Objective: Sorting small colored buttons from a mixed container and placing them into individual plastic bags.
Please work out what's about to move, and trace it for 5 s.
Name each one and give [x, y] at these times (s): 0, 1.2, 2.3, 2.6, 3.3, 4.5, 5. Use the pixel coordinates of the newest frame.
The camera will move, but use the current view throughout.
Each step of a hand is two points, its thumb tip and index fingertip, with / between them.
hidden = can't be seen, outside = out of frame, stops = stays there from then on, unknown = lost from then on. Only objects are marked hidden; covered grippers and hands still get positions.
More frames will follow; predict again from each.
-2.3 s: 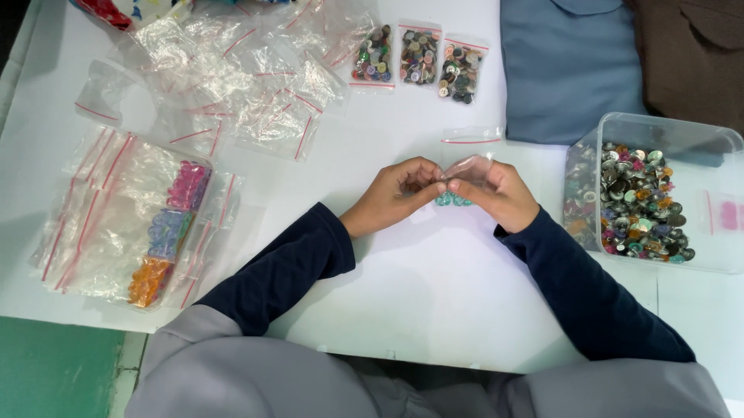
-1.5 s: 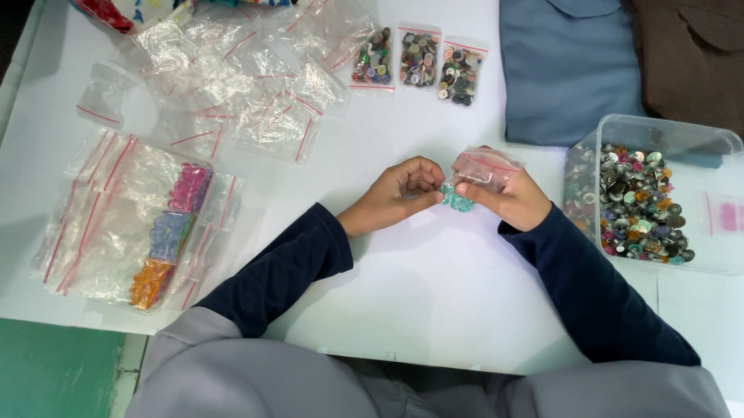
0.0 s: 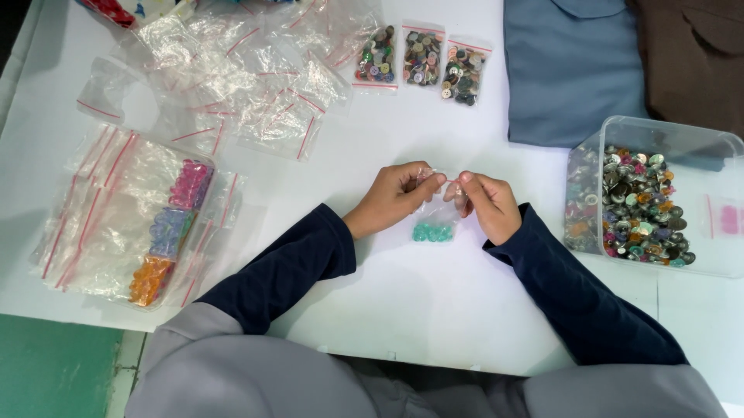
small zip bag of teal buttons: [437, 212] [430, 191] [124, 253] [110, 269] [130, 258] [112, 259] [128, 276]
left hand: [438, 177]/[434, 194] [418, 156]/[431, 184] [75, 295]/[19, 274] [61, 307]/[42, 282] [143, 281]/[125, 273] [148, 274]/[136, 267] [311, 260]/[298, 244]
right hand: [465, 173]/[453, 202] [443, 202]/[442, 193] [120, 247]/[103, 218] [108, 258]/[70, 229] [170, 241]/[151, 231] [171, 233]/[149, 223] [296, 236]/[280, 228]

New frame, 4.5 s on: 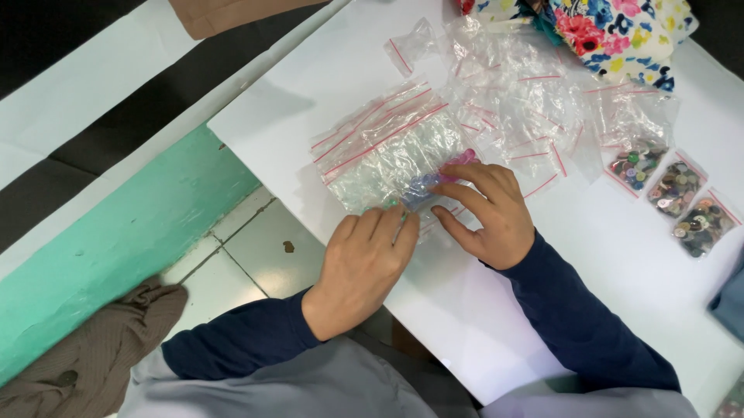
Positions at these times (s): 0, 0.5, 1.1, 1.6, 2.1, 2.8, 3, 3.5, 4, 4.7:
small zip bag of teal buttons: [370, 189] [370, 210] stops
left hand: [408, 227]/[411, 218] [481, 289]/[480, 269] [593, 333]/[607, 307] outside outside outside outside outside outside outside
right hand: [436, 205]/[434, 188] [488, 263]/[483, 248] [597, 331]/[609, 306] outside outside outside outside outside outside outside

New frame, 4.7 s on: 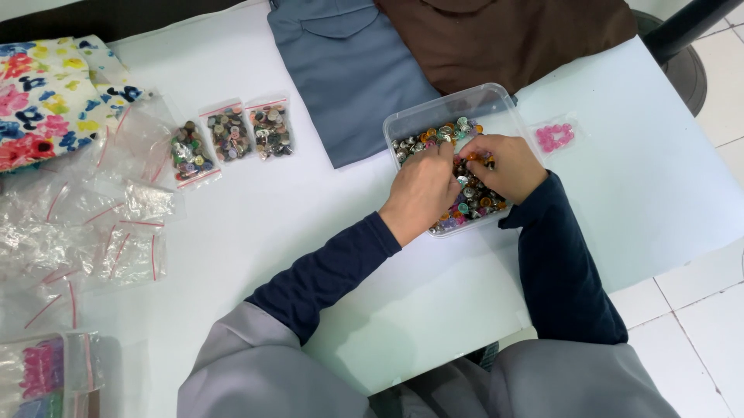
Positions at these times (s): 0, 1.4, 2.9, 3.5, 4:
orange button: hidden [352, 226] hidden [357, 199] [357, 199]
left hand: [447, 177]/[446, 166] [321, 215]/[319, 204] [325, 226]/[322, 202] [433, 158]/[437, 132] [433, 160]/[434, 141]
right hand: [467, 161]/[461, 153] [347, 228]/[350, 217] [344, 222]/[338, 206] [486, 124]/[473, 107] [450, 177]/[442, 141]

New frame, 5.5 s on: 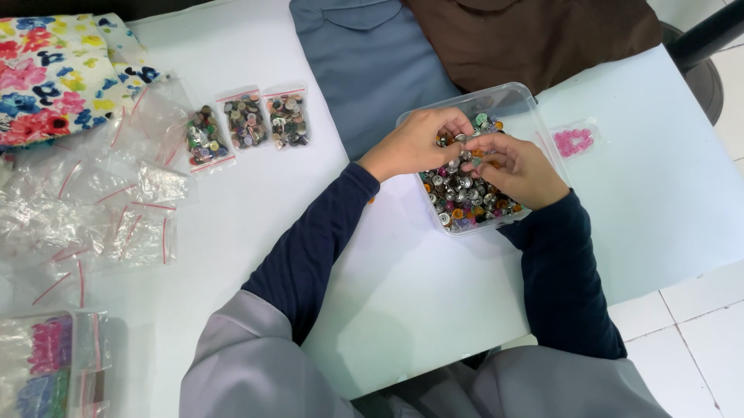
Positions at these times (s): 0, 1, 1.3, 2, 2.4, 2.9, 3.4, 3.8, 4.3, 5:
orange button: [338, 214] [338, 214] [338, 214] [338, 214] [338, 214] [338, 214] hidden hidden hidden [320, 221]
left hand: [463, 147]/[470, 132] [440, 158]/[452, 146] [432, 153]/[440, 153] [446, 148]/[446, 139] [368, 177]/[372, 170] [277, 228]/[283, 220] [287, 234]/[287, 231] [288, 233]/[284, 226] stops
right hand: [477, 170]/[466, 144] [483, 149]/[474, 138] [482, 152]/[472, 144] [491, 137]/[482, 135] [474, 195]/[463, 194] [330, 256]/[324, 250] [313, 230]/[307, 222] [317, 227]/[311, 218] [320, 232]/[312, 215] [344, 219]/[338, 211]

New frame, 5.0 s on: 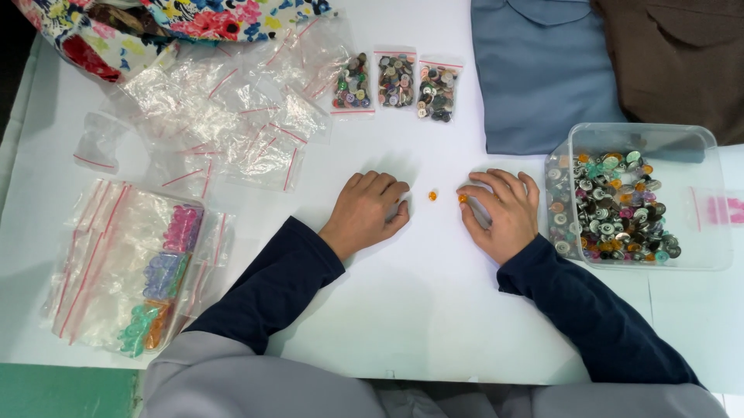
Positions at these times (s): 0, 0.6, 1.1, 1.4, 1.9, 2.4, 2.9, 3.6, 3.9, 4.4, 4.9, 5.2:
orange button: [463, 199] [497, 198] stops
orange button: [432, 195] [429, 194] [429, 194] [428, 196] [466, 197] stops
orange button: hidden hidden hidden hidden hidden hidden hidden hidden hidden [622, 161] [457, 209] [456, 213]
orange button: hidden hidden hidden hidden hidden hidden hidden [602, 182] [610, 182] [558, 198] [510, 212] [483, 220]
left hand: [405, 202]/[405, 190] [433, 201]/[432, 191] [430, 201]/[431, 189] [429, 202]/[431, 189] [461, 203]/[449, 183] [608, 208]/[621, 189] [588, 195]/[586, 179] [607, 190]/[621, 175] [612, 190]/[624, 176] [628, 173]/[634, 161] [462, 217]/[461, 205] [453, 219]/[456, 207]
right hand: [463, 204]/[460, 194] [484, 206]/[487, 179] [491, 203]/[486, 185] [494, 203]/[487, 185] [493, 231]/[495, 216] [683, 178]/[664, 153] [610, 200]/[604, 173] [617, 188]/[618, 174] [635, 186]/[622, 172] [655, 171]/[670, 162] [478, 244]/[480, 240] [493, 224]/[488, 214]

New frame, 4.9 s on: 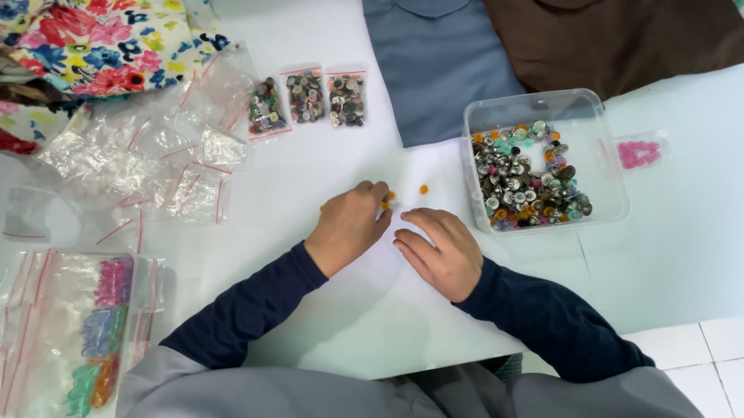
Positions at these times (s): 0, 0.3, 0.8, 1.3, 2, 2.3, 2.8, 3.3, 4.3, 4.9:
orange button: [441, 198] [419, 210] [425, 202] [421, 198] [424, 198] [421, 198] [419, 196] [418, 194] hidden hidden
left hand: [384, 213]/[381, 203] [380, 216]/[381, 204] [385, 215]/[385, 203] [384, 212]/[384, 206] [387, 209]/[386, 192] [388, 209]/[385, 192] [487, 168]/[490, 135] [495, 181]/[501, 190] [497, 184]/[491, 184] [524, 175]/[520, 161]
right hand: [397, 236]/[396, 233] [419, 213]/[412, 205] [424, 205]/[420, 192] [424, 204]/[419, 195] [417, 202]/[413, 183] [417, 201]/[412, 181] [552, 167]/[541, 161] [521, 215]/[528, 180] [518, 196]/[518, 182] [522, 169]/[523, 169]

